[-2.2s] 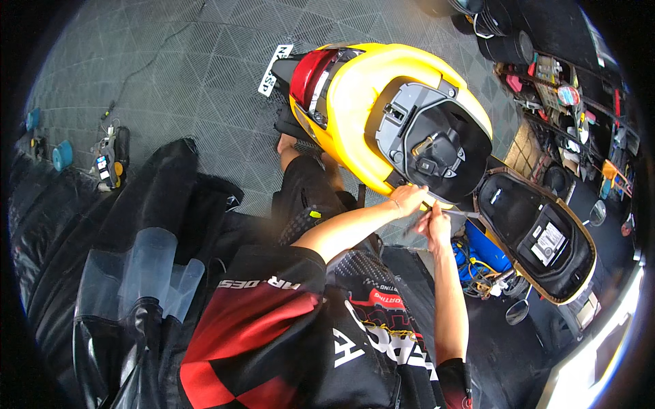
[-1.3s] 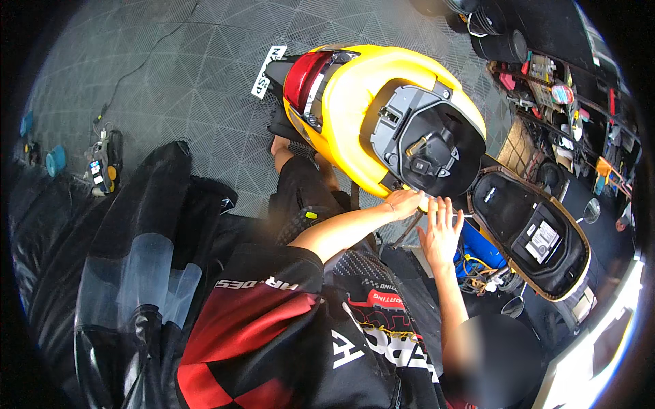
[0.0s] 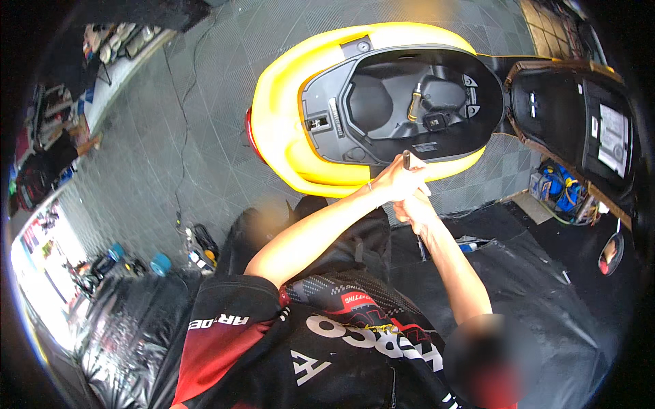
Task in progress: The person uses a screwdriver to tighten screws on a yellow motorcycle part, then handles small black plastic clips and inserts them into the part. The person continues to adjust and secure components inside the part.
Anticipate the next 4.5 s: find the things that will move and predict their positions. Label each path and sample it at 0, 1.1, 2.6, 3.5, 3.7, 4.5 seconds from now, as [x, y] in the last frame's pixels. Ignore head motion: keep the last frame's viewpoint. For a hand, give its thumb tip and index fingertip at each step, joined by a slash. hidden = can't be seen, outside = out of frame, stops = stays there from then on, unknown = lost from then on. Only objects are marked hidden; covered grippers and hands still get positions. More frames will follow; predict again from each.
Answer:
black Y-shaped socket wrench: [409, 170] [398, 256] [449, 158] [418, 40] [412, 35] [397, 21]
left hand: [427, 172]/[426, 180] [297, 234]/[283, 183] [387, 80]/[405, 87] [366, 41]/[411, 33] [363, 44]/[417, 37] [381, 79]/[368, 68]
right hand: [392, 188]/[396, 194] [378, 254]/[376, 243] [435, 148]/[435, 134] [401, 40]/[397, 37] [404, 35]/[402, 32] [393, 31]/[405, 33]

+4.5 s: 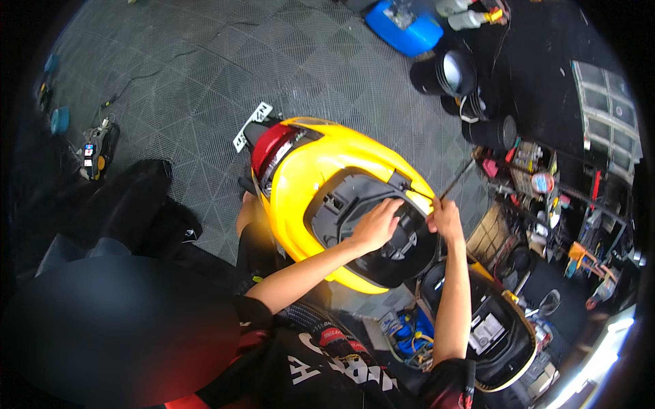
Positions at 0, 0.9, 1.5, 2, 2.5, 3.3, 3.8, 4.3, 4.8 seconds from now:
black Y-shaped socket wrench: [438, 201] [451, 210] [439, 207] [436, 200] [440, 204] [433, 199] [431, 194] [443, 204] [429, 204]
left hand: [399, 225]/[399, 210] [425, 208]/[429, 203] [419, 205]/[425, 196] [426, 202]/[427, 194] [417, 199]/[422, 194] [428, 200]/[432, 199] [425, 199]/[426, 195] [426, 201]/[429, 198] [419, 197]/[418, 196]
right hand: [431, 204]/[433, 210] [440, 211]/[447, 208] [436, 211]/[442, 212] [431, 207]/[442, 205] [433, 203]/[442, 207] [442, 197]/[432, 215] [437, 195]/[428, 211] [434, 207]/[438, 205] [428, 206]/[429, 204]

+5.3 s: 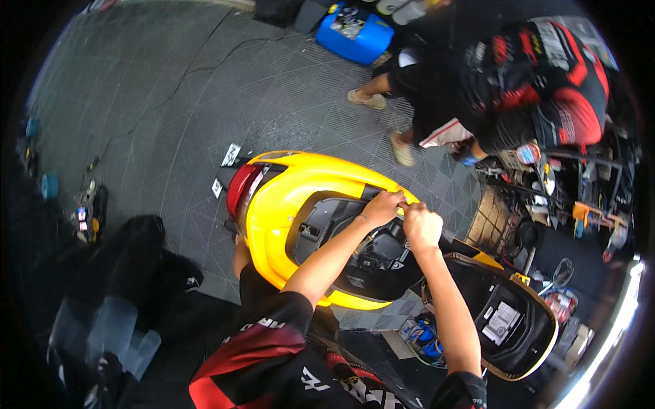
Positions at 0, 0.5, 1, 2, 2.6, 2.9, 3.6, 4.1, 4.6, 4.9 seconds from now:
black Y-shaped socket wrench: [405, 207] [425, 217] [424, 210] [420, 216] [412, 220] [431, 212] [417, 214] [414, 208] [400, 301] [363, 360]
left hand: [415, 212]/[414, 211] [419, 207]/[416, 206] [419, 203]/[414, 207] [411, 209]/[416, 205] [410, 222]/[410, 204] [392, 199]/[403, 207] [413, 164]/[412, 175] [425, 156]/[425, 167] [427, 323]/[441, 282] [361, 368]/[369, 348]
right hand: [420, 213]/[427, 219] [422, 221]/[433, 216] [423, 223]/[429, 208] [416, 215]/[421, 226] [409, 227]/[415, 227] [423, 218]/[437, 218] [415, 220]/[424, 229] [414, 221]/[416, 233] [402, 320]/[394, 322] [369, 368]/[363, 370]

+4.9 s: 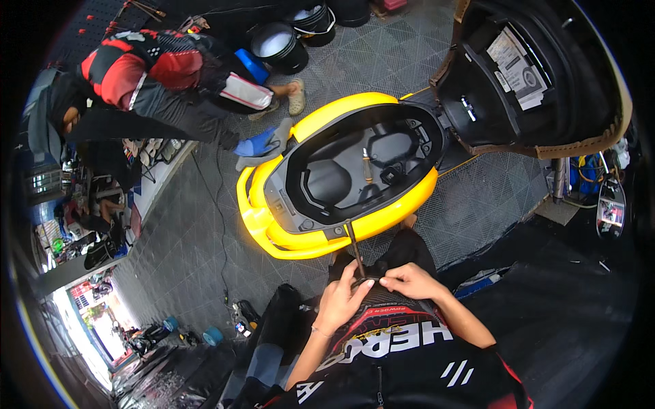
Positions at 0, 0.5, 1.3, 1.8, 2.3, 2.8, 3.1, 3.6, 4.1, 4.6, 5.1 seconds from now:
black Y-shaped socket wrench: [364, 276] [380, 229] [466, 221] hidden hidden hidden hidden hidden hidden hidden hidden
small black plastic part with cable: [390, 176] [390, 176] [390, 176] [390, 176] [390, 176] [391, 176] [380, 174] [365, 174] [340, 154] [331, 152] [341, 157]
left hand: [367, 286]/[356, 260] [374, 254]/[363, 236] [415, 270]/[390, 264] [429, 282]/[420, 278] [421, 252]/[398, 253] [440, 238]/[435, 236] [384, 189]/[361, 175] [362, 182]/[352, 162] [332, 160]/[331, 153] [326, 158]/[324, 152] [337, 172]/[336, 164]
right hand: [382, 281]/[392, 286] [408, 232]/[416, 233] [467, 228]/[466, 227] [471, 223]/[471, 226] [408, 146]/[410, 146] [398, 171]/[396, 164] [390, 172]/[383, 166] [360, 151]/[355, 156] [340, 138]/[334, 138] [333, 137]/[330, 144] [345, 139]/[341, 141]

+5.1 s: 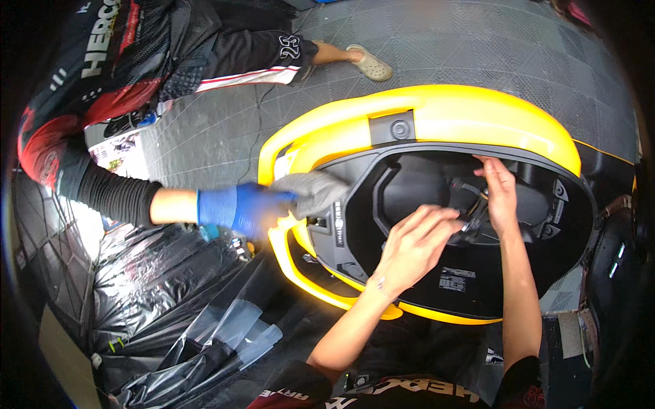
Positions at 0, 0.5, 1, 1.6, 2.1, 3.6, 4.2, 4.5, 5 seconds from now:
small black plastic part with cable: [470, 218] [445, 283] [442, 288] [442, 289] [441, 290] [442, 281] [444, 278] [444, 262] [424, 255]
left hand: [446, 236]/[455, 227] [423, 294]/[431, 286] [421, 298]/[429, 290] unknown
right hand: [484, 160]/[472, 153] [453, 162]/[443, 161] [463, 153]/[452, 149] [460, 152]/[451, 153] [460, 153]/[449, 154] [453, 172]/[453, 142] [454, 160]/[450, 142] [453, 161]/[447, 140] [440, 168]/[434, 150]

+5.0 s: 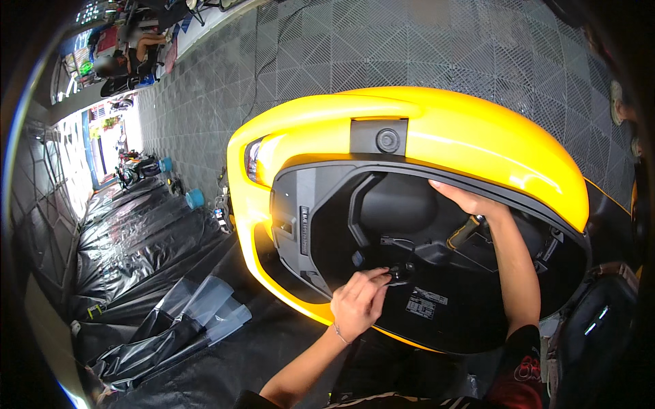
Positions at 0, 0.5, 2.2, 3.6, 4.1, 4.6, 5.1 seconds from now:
small black plastic part with cable: [396, 275] [394, 268] [387, 263] stops
left hand: [384, 284]/[386, 279] [381, 279]/[383, 273] [378, 275]/[378, 271] [378, 273]/[378, 269] [376, 272]/[376, 269] stops
right hand: [429, 185]/[427, 163] [422, 183]/[420, 155] [418, 182]/[418, 156] stops

